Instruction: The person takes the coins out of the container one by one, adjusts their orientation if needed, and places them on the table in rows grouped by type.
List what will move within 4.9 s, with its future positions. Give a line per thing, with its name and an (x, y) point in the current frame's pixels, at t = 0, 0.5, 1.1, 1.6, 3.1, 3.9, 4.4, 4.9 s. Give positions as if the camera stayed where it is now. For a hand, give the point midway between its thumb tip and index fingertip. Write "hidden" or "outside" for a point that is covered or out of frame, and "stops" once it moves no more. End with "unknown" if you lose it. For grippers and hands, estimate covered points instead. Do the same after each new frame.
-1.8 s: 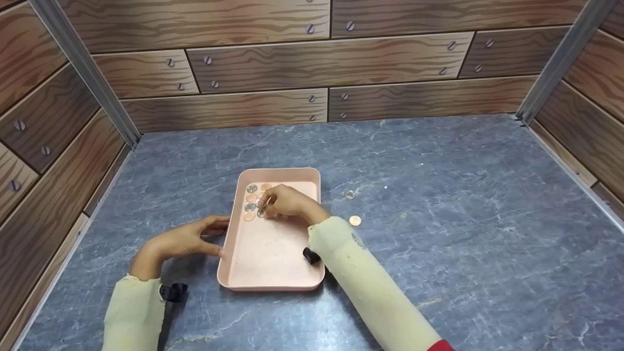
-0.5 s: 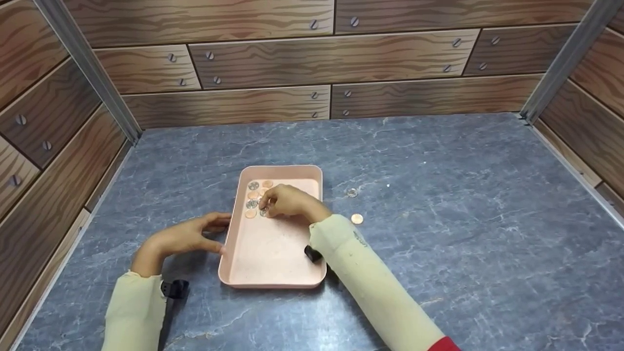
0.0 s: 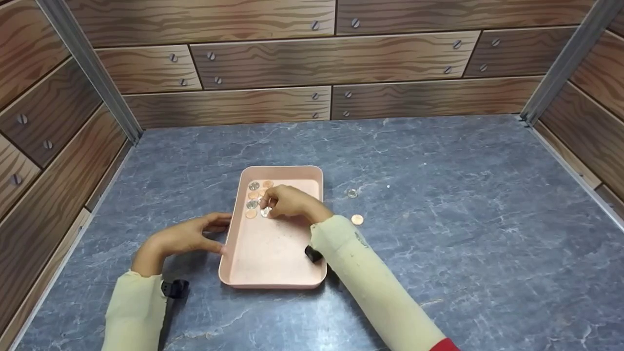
silver coin: (265, 212) (267, 211) (264, 213) (264, 213) (282, 187) (336, 179) (360, 189) (368, 192)
right hand: (278, 217) (279, 216) (279, 216) (278, 216) (293, 190) (345, 183) (370, 192) (377, 196)

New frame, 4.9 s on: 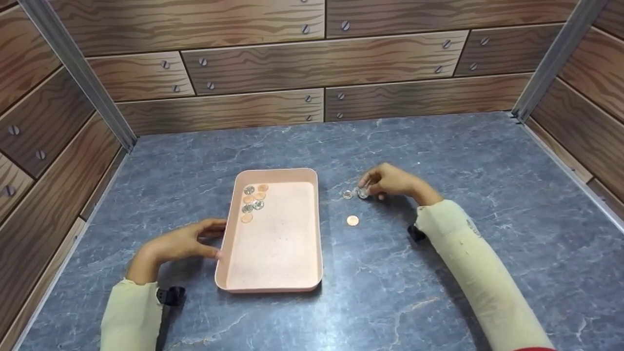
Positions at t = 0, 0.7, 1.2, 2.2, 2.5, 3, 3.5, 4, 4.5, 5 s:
right hand: (372, 196) (375, 197) (373, 200) (373, 195) (373, 183) (345, 180) (300, 181) (270, 190) (253, 201) (255, 212)

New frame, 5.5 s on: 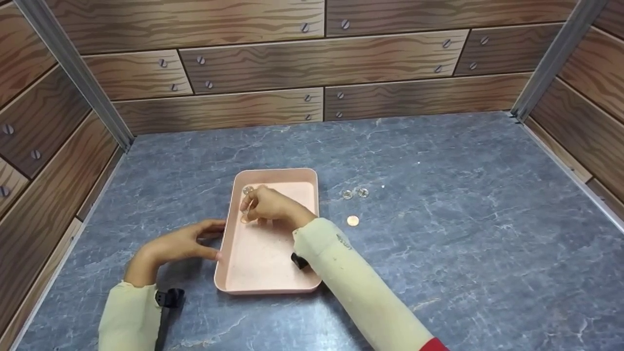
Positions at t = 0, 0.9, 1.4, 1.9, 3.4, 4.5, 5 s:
copper coin: (246, 218) (246, 221) (247, 222) (249, 223) (244, 197) (291, 201) (325, 205)
right hand: (255, 220) (258, 224) (261, 227) (262, 226) (256, 203) (298, 206) (332, 211)

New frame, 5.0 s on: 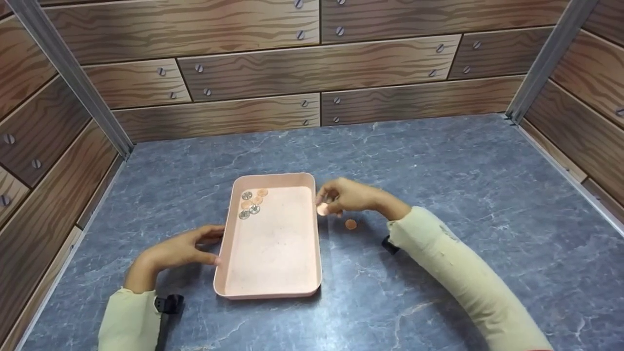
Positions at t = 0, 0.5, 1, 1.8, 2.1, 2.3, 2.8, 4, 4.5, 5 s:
copper coin: (323, 209) (349, 219) (360, 222) (365, 221) stops
right hand: (330, 215) (356, 224) (367, 228) (372, 227) (373, 227) (373, 227) (373, 227) (362, 203) (328, 198) (299, 190)

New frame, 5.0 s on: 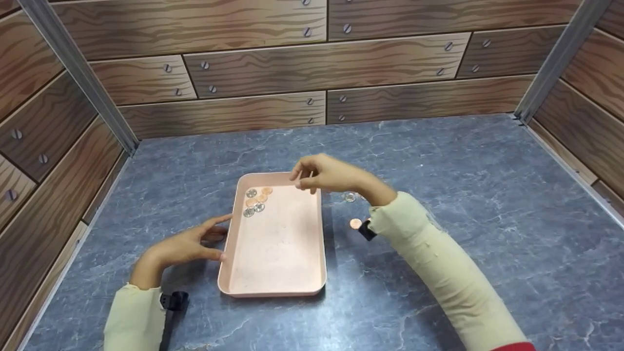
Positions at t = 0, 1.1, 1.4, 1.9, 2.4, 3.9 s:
right hand: (304, 189) (273, 186) (273, 189) (269, 198) (270, 206) (273, 215)

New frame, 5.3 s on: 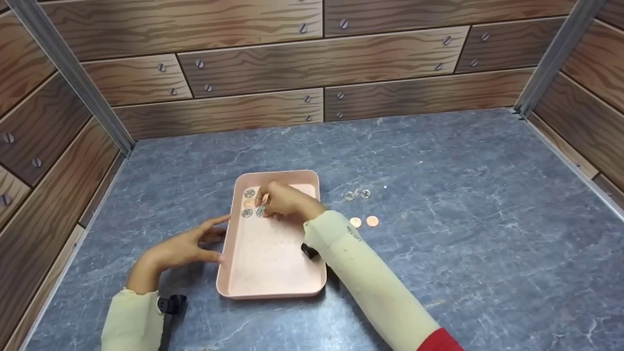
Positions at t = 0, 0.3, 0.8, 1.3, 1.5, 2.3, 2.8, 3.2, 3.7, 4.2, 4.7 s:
silver coin: (260, 212) (262, 209) (260, 190) (288, 177) (303, 176) (362, 181) (379, 186) (383, 190) stops
right hand: (274, 215) (274, 211) (273, 195) (297, 183) (312, 181) (368, 186) (386, 190) (390, 194) stops

